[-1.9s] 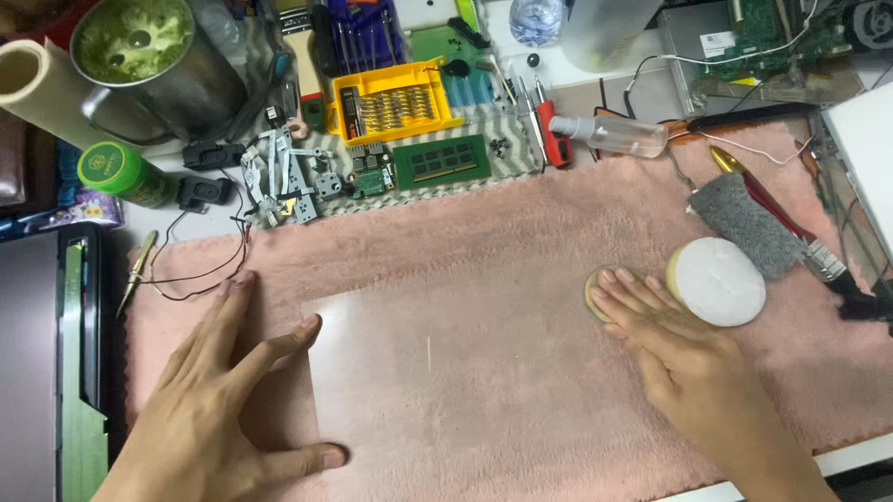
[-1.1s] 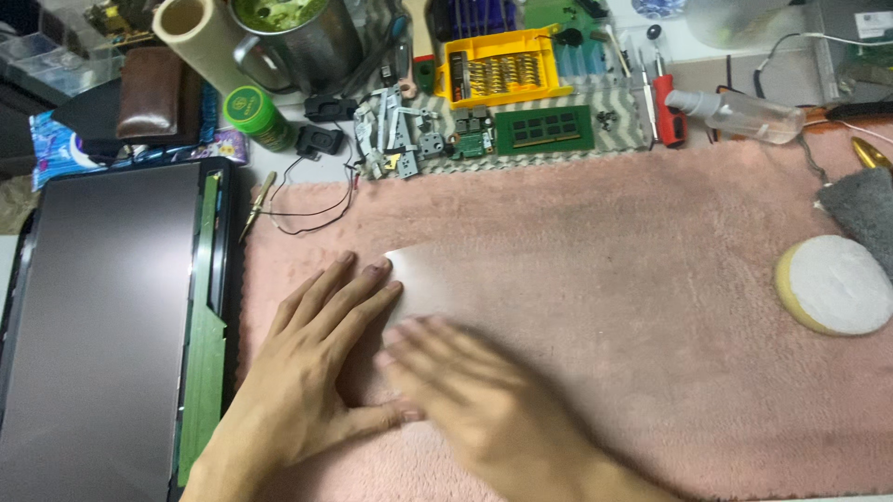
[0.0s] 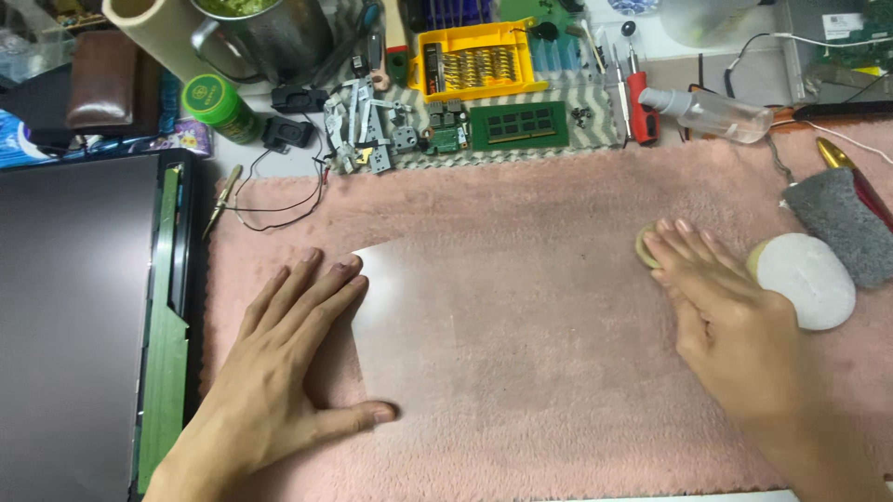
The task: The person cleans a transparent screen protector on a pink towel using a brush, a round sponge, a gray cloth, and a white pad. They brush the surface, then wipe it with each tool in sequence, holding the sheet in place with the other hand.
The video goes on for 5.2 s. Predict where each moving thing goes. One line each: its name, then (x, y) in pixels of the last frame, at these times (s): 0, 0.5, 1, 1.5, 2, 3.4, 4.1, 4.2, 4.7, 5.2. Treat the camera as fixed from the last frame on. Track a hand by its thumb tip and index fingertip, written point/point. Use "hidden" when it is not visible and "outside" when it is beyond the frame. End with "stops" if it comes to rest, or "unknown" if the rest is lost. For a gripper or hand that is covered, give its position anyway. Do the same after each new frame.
olive round sponge: (666, 248) (388, 380) (672, 287) (393, 408) (686, 332) (369, 279) (399, 316) (404, 324) (430, 419) (442, 250)
left hand: (391, 421)/(364, 277) (382, 451)/(367, 283) (388, 450)/(368, 282) (389, 368)/(368, 292) (380, 363)/(360, 288) (400, 379)/(319, 253) (400, 399)/(355, 273) (392, 395)/(357, 273) (380, 357)/(357, 275) (378, 368)/(359, 275)
right hand: (676, 281)/(645, 238) (402, 428)/(352, 396) (693, 315)/(650, 274) (395, 449)/(354, 436) (705, 367)/(655, 339) (378, 333)/(334, 295) (409, 368)/(355, 337) (419, 372)/(361, 346) (444, 476)/(388, 454) (454, 288)/(411, 253)

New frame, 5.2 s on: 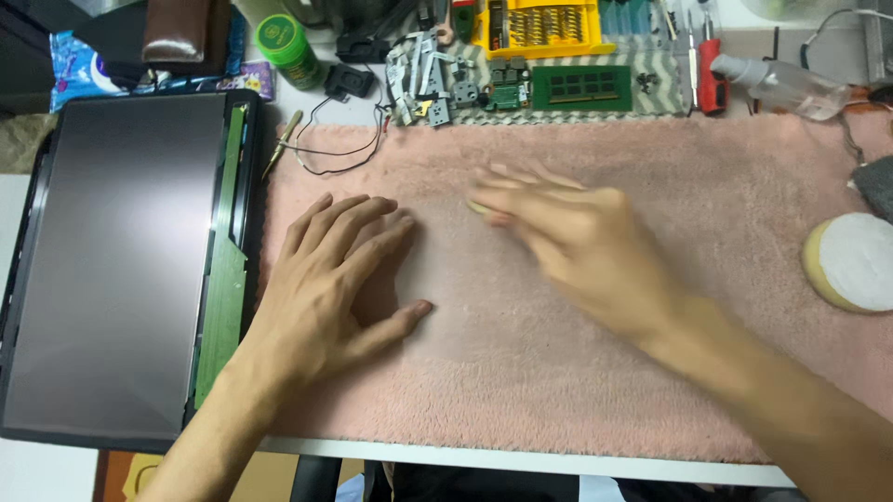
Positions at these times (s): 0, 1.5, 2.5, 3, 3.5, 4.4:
olive round sponge: (500, 198) (505, 189) (574, 178) (570, 289) (651, 195) (679, 284)
left hand: (426, 311)/(413, 220) (466, 292)/(473, 213) (527, 284)/(530, 212) (532, 296)/(525, 209) (569, 283)/(568, 215) (590, 282)/(579, 213)
right hand: (508, 237)/(470, 198) (526, 243)/(482, 193) (580, 229)/(555, 181) (600, 330)/(533, 300) (650, 247)/(637, 206) (725, 324)/(675, 289)

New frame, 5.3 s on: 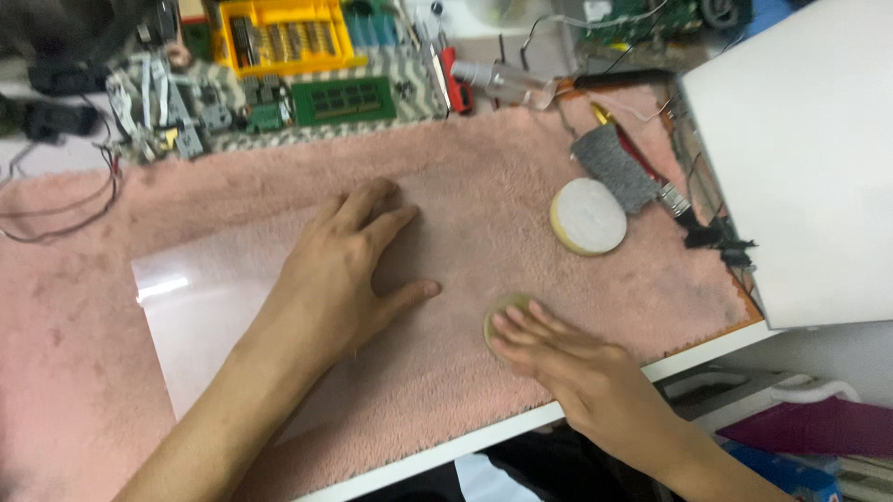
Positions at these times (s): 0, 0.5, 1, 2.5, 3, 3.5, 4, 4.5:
olive round sponge: (516, 326) (538, 155) stops
gray cloth: (614, 169) (616, 166) (618, 163) (222, 283) (290, 273) (478, 207) (448, 230) (414, 258)
left hand: (433, 290)/(410, 205) (440, 290)/(444, 227) (453, 292)/(465, 222) (170, 359)/(170, 340) (200, 344)/(189, 356) (210, 336)/(196, 349) (206, 336)/(195, 342) (189, 362)/(132, 304)
right hand: (530, 361)/(493, 334) (562, 118)/(549, 88) (646, 146)/(631, 129) (153, 257)/(160, 230) (240, 240)/(259, 231) (452, 172)/(475, 177) (546, 172)/(525, 148) (373, 213)/(400, 219)

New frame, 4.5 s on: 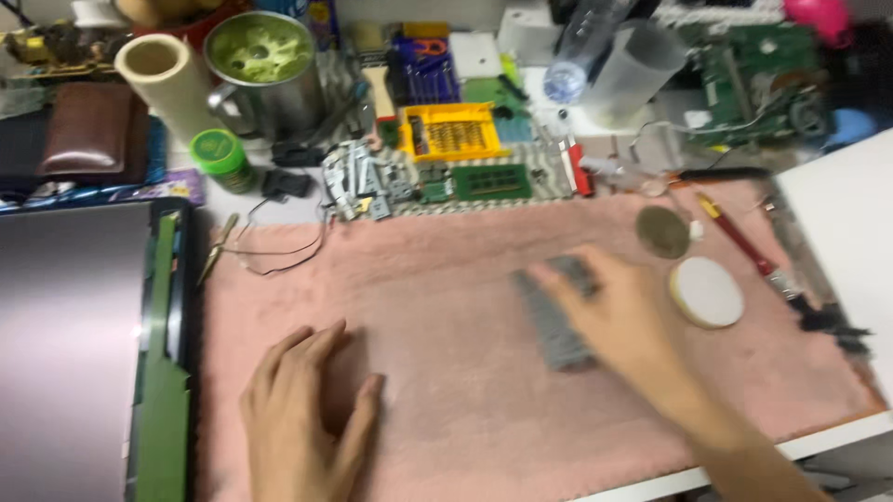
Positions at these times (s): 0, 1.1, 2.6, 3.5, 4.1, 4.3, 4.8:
gray cloth: (558, 312) (633, 291) (432, 392) (402, 431) (380, 459) (390, 445) (502, 405)
left hand: (376, 384)/(343, 328) (381, 383)/(331, 315) (393, 455)/(334, 323) (378, 452)/(328, 330) (349, 356)/(361, 320) (374, 364)/(378, 325) (396, 380)/(398, 352)
right hand: (539, 270)/(553, 277) (613, 263)/(644, 274) (438, 340)/(422, 329) (710, 292)/(687, 265) (393, 395)/(384, 379) (390, 431)/(392, 383) (516, 369)/(501, 349)

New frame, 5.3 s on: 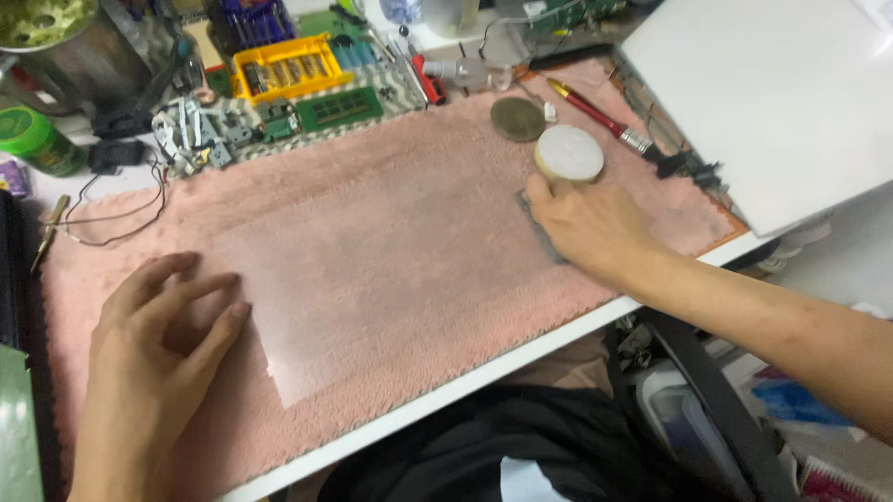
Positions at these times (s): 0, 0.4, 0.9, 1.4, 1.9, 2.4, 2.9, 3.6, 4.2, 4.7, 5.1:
gray cloth: (544, 226) (564, 212) (359, 176) (235, 229) (248, 292) (284, 421) (270, 215) (338, 377) (334, 200) (375, 328) (393, 263)
left hand: (238, 315)/(232, 285) (272, 333)/(240, 276) (258, 321)/(207, 262) (248, 309)/(202, 261) (224, 304)/(223, 259) (222, 293)/(239, 261) (260, 299)/(246, 266) (260, 305)/(254, 265) (325, 296)/(307, 243) (326, 299)/(310, 248) (303, 314)/(291, 257)
right hand: (553, 207)/(548, 200) (539, 189)/(567, 183) (338, 179)/(321, 159) (237, 247)/(202, 227) (251, 311)/(223, 303) (297, 431)/(258, 427) (286, 233)/(242, 212) (350, 402)/(302, 389) (339, 225)/(305, 201) (379, 357)/(346, 334) (413, 273)/(380, 272)

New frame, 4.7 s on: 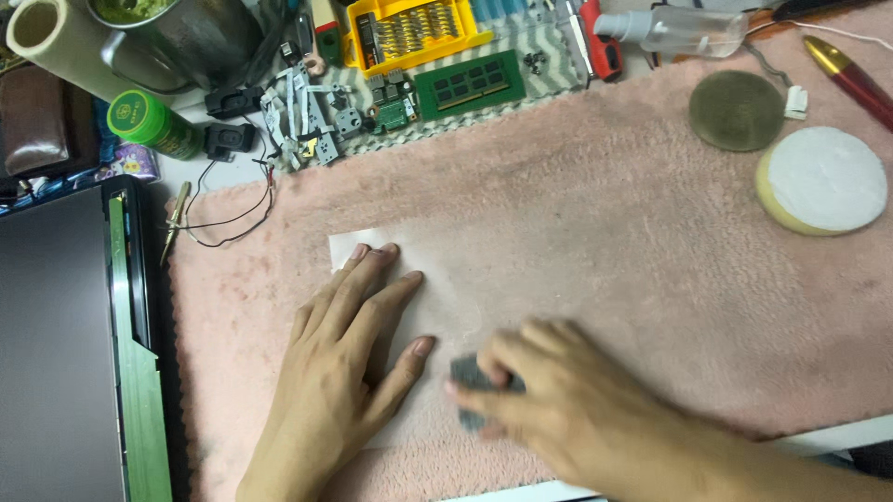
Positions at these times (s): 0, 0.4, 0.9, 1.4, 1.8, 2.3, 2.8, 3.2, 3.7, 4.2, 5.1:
gray cloth: (479, 392) (514, 354) (456, 217) (499, 444) (524, 213) (546, 300) (610, 287) (601, 240) (725, 397) (654, 81) (614, 74)
white and yellow round pad: (822, 180) (822, 180) (822, 180) (822, 180) (822, 180) (822, 180) (822, 180) (822, 180) (822, 180) (822, 180) (660, 234)
left hand: (428, 347)/(415, 280) (401, 362)/(393, 293) (438, 360)/(423, 278) (435, 357)/(420, 278) (432, 361)/(421, 282) (433, 358)/(419, 279) (429, 359)/(417, 277) (429, 354)/(409, 273) (434, 348)/(412, 265) (502, 329)/(471, 247) (366, 366)/(357, 359)
right hand: (479, 430)/(445, 395) (540, 377)/(496, 360) (452, 260)/(421, 222) (494, 486)/(477, 453) (552, 242)/(508, 209) (553, 332)/(516, 308) (630, 309)/(598, 274) (604, 277)/(576, 244) (803, 412)/(742, 376) (651, 39)/(624, 24) (634, 279)/(625, 210)

